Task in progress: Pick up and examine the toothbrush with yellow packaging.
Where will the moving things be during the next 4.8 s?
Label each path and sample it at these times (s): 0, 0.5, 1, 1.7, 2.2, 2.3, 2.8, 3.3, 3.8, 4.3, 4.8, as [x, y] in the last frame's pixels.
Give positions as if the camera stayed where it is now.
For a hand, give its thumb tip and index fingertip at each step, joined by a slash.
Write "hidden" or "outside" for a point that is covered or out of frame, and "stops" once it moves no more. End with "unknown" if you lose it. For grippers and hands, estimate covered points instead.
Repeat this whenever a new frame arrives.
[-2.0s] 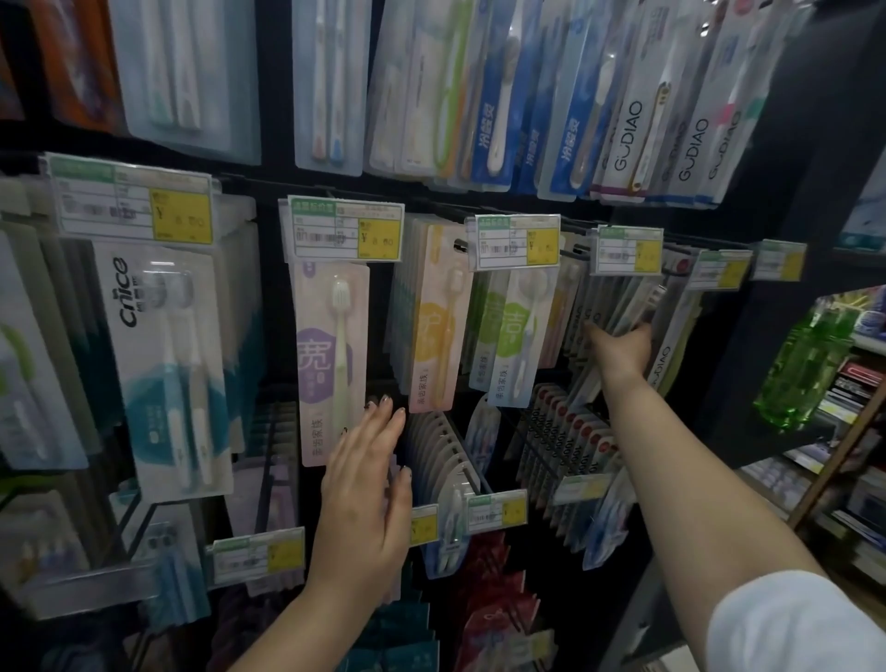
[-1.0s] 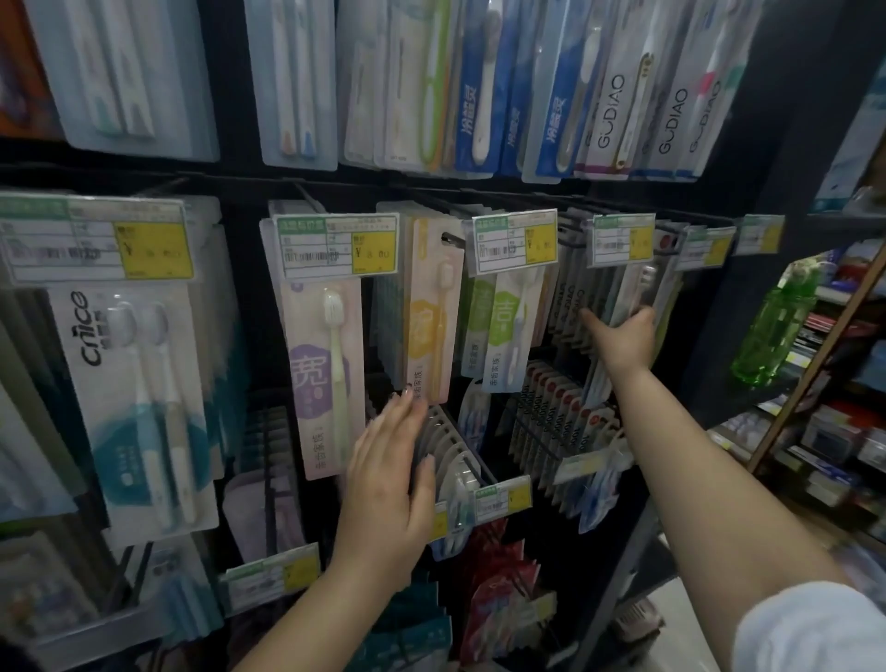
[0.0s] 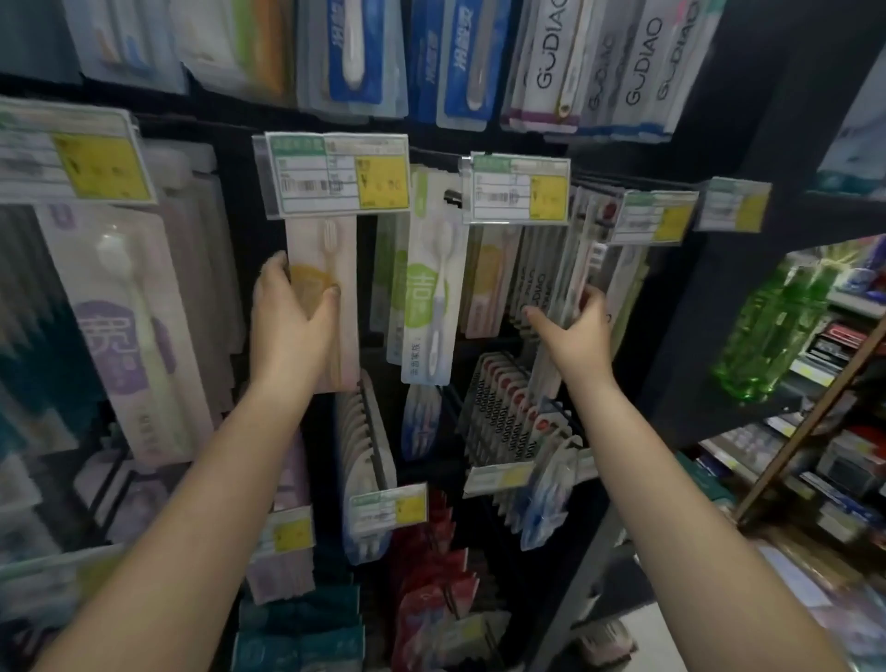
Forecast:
yellow toothbrush pack: [327, 288] [330, 299] [332, 302] [339, 306] [335, 303] [334, 304] [332, 300] [330, 301] [310, 295] [338, 341] [408, 327]
left hand: [330, 282]/[287, 248] [305, 249]/[308, 260] [305, 243]/[328, 267] [299, 247]/[329, 265] [299, 248]/[325, 272] [298, 248]/[324, 272] [292, 254]/[317, 269] [280, 256]/[311, 278] [263, 263]/[290, 287] [311, 319]/[324, 327] [387, 325]/[394, 327]
right hand: [527, 305]/[576, 282] [535, 306]/[580, 283] [535, 304]/[578, 283] [531, 307]/[570, 287] [521, 314]/[569, 290] [520, 314]/[570, 289] [522, 316]/[591, 287] [523, 312]/[588, 287] [525, 310]/[582, 285] [536, 314]/[603, 280] [539, 318]/[599, 280]

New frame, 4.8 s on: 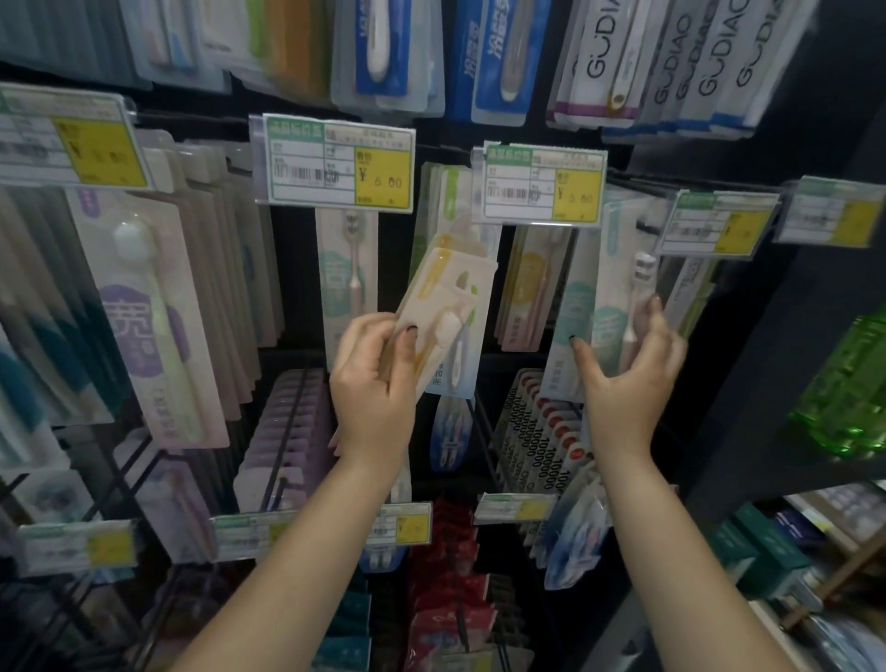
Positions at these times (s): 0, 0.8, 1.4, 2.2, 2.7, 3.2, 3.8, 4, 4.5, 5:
yellow toothbrush pack: [425, 333] [440, 342] [351, 340] [297, 324] [268, 315] [299, 322] [319, 348] [355, 358] [421, 363] [415, 358]
teal-label toothbrush pack: [623, 308] [604, 314] [470, 343] [366, 260] [355, 241] [363, 235] [345, 271] stops
teal-label toothbrush pack: [573, 312] [573, 312] [573, 312] [573, 312] [573, 312] [573, 312] [573, 312] [573, 312] [612, 296] [609, 288]
left hand: [400, 329]/[410, 331] [417, 325]/[422, 323] [322, 333]/[333, 331] [257, 317]/[281, 320] [239, 303]/[259, 306] [264, 313]/[288, 318] [284, 334]/[309, 337] [321, 346]/[341, 344] [386, 352]/[403, 353] [377, 345]/[395, 346]
right hand: [577, 334]/[653, 296] [564, 333]/[621, 280] [458, 379]/[490, 310] [351, 316]/[375, 253] [327, 304]/[359, 257] [352, 284]/[323, 289] [354, 328]/[356, 317] [469, 320]/[486, 301] [547, 314]/[654, 293] [555, 301]/[617, 284]

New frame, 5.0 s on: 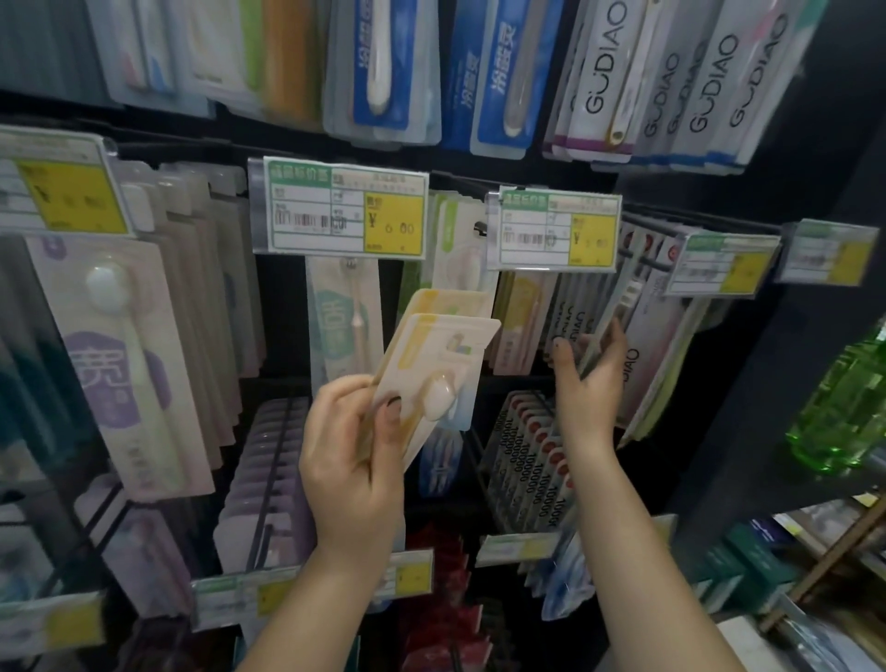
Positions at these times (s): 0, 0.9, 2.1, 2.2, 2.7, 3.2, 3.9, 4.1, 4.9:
yellow toothbrush pack: [419, 405] [423, 400] [361, 398] [352, 400] [306, 418] [286, 384] [276, 375] [278, 374] [338, 386]
teal-label toothbrush pack: [606, 319] [602, 327] [541, 364] [551, 373] [437, 388] [388, 343] [359, 278] [363, 275] [338, 316]
left hand: [381, 394]/[396, 389] [386, 389]/[398, 388] [321, 389]/[336, 381] [312, 390]/[327, 381] [263, 404]/[290, 398] [243, 372]/[276, 374] [236, 361]/[270, 361] [234, 361]/[271, 361] [301, 374]/[324, 369]
right hand: [554, 332]/[612, 313] [563, 336]/[632, 313] [509, 382]/[570, 343] [513, 383]/[577, 350] [405, 403]/[465, 344] [358, 387]/[413, 333] [324, 333]/[359, 319] [339, 331]/[358, 334] [381, 379]/[385, 345]

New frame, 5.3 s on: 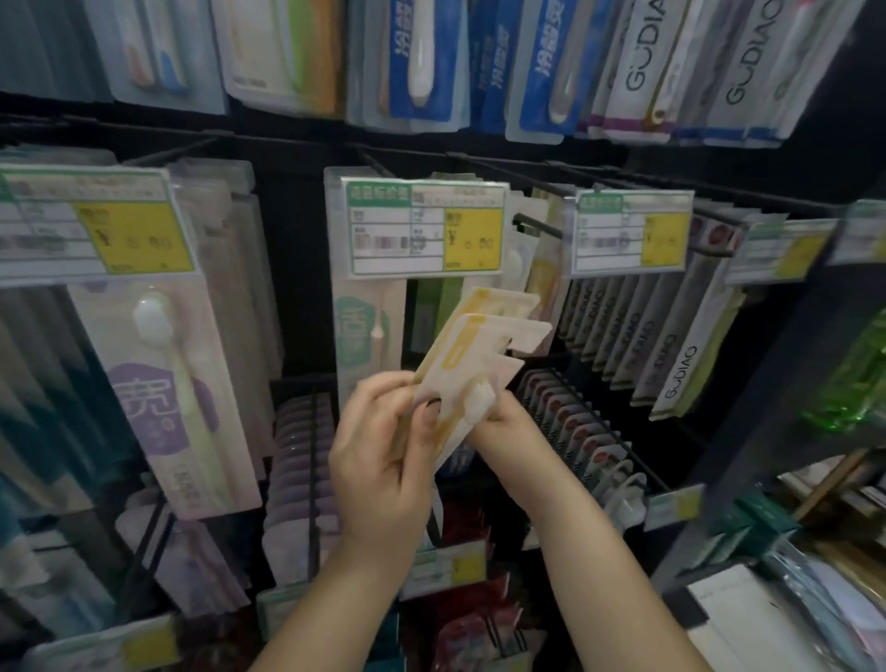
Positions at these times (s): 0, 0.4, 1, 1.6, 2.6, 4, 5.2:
yellow toothbrush pack: [457, 407] [527, 408] [571, 403] [552, 386] [553, 379] [562, 361] [555, 302]
yellow toothbrush pack: [471, 360] [537, 383] [583, 355] [567, 320] [577, 312] hidden hidden
left hand: [422, 395]/[438, 380] [507, 386]/[528, 388] [579, 367]/[586, 374] [558, 355]/[568, 363] [558, 349]/[565, 359] [568, 323]/[584, 331] [561, 360]/[539, 315]
right hand: [431, 405]/[417, 384] [514, 428]/[488, 420] [591, 349]/[580, 347] [573, 318]/[560, 318] [573, 368]/[599, 331] [522, 386]/[591, 312] [541, 315]/[585, 270]

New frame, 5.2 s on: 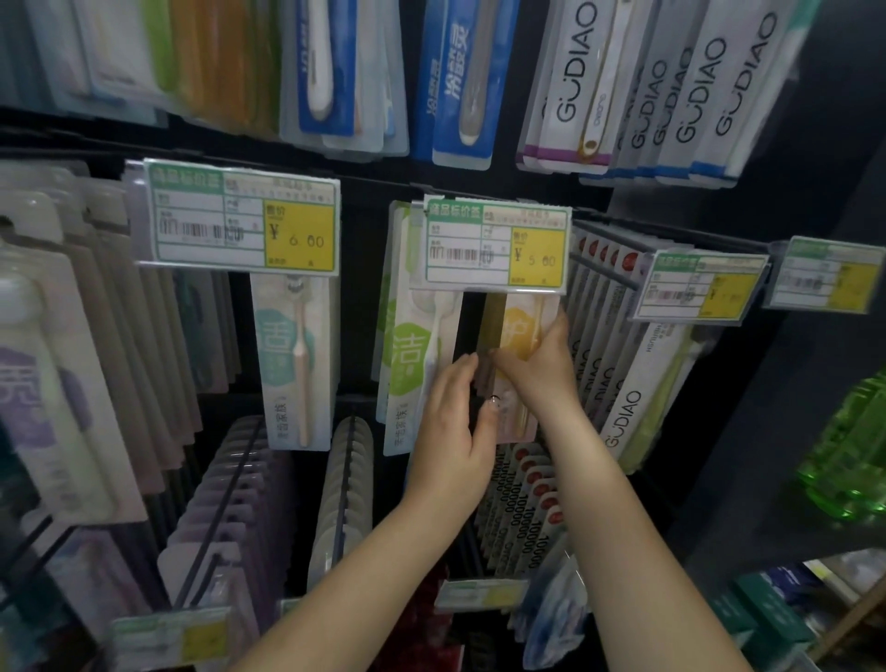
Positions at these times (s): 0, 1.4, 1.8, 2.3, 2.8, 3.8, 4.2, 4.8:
green-label toothbrush pack: [419, 339] [422, 340] [436, 334] [439, 337] [417, 336] [406, 347] stops
purple-label toothbrush pack: [53, 385] [53, 385] [53, 385] [53, 385] [53, 385] outside [55, 377] [69, 369]
left hand: [492, 395]/[475, 346] [415, 435]/[406, 387] [425, 426]/[417, 383] [456, 481]/[460, 417] [432, 472]/[431, 417] [29, 480]/[75, 404] outside/[26, 426] [24, 515]/[56, 441]
right hand: [492, 350]/[547, 307] [473, 425]/[531, 374] [439, 424]/[447, 364] [442, 427]/[436, 369] [458, 435]/[474, 369] [186, 427]/[236, 345] [107, 433]/[154, 379] [126, 436]/[127, 402]

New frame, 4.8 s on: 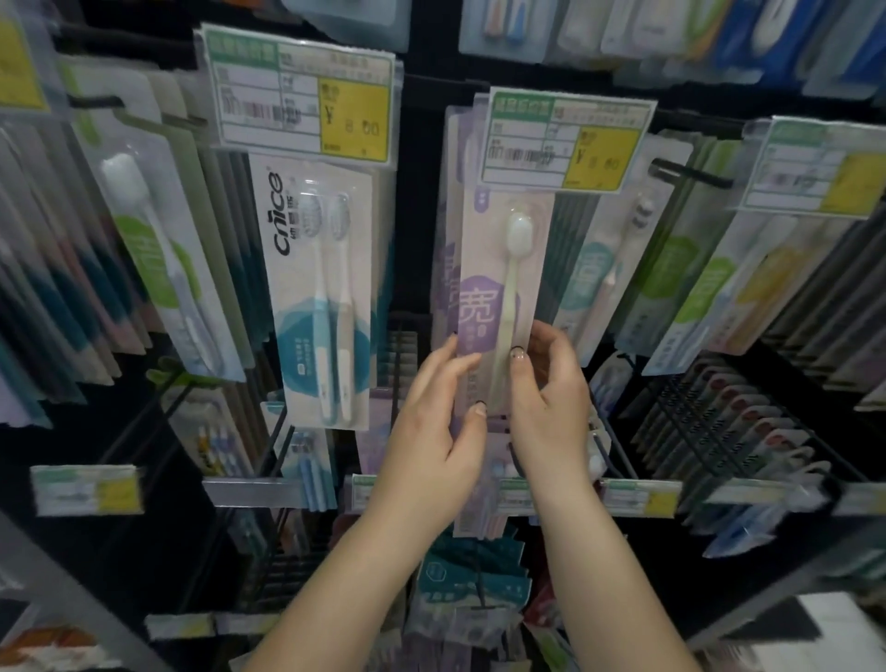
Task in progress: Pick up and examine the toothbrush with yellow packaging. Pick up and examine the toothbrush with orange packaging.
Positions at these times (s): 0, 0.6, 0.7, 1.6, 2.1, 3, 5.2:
purple-label toothbrush pack: [497, 291] [489, 287] [491, 287] [511, 290] [469, 295] [469, 295] hidden
Cnice twin toothbrush pack: [318, 284] [318, 284] [318, 284] [318, 284] [318, 284] [356, 296] [137, 177]
left hand: [479, 400]/[489, 348] [458, 385]/[467, 335] [459, 394]/[473, 345] [456, 428]/[476, 366] [332, 386]/[286, 313] [348, 434]/[327, 357] unknown
right hand: [516, 347]/[513, 320] [479, 354]/[489, 323] [475, 358]/[486, 326] [475, 376]/[536, 312] [376, 364]/[407, 283] [350, 348]/[401, 288] outside

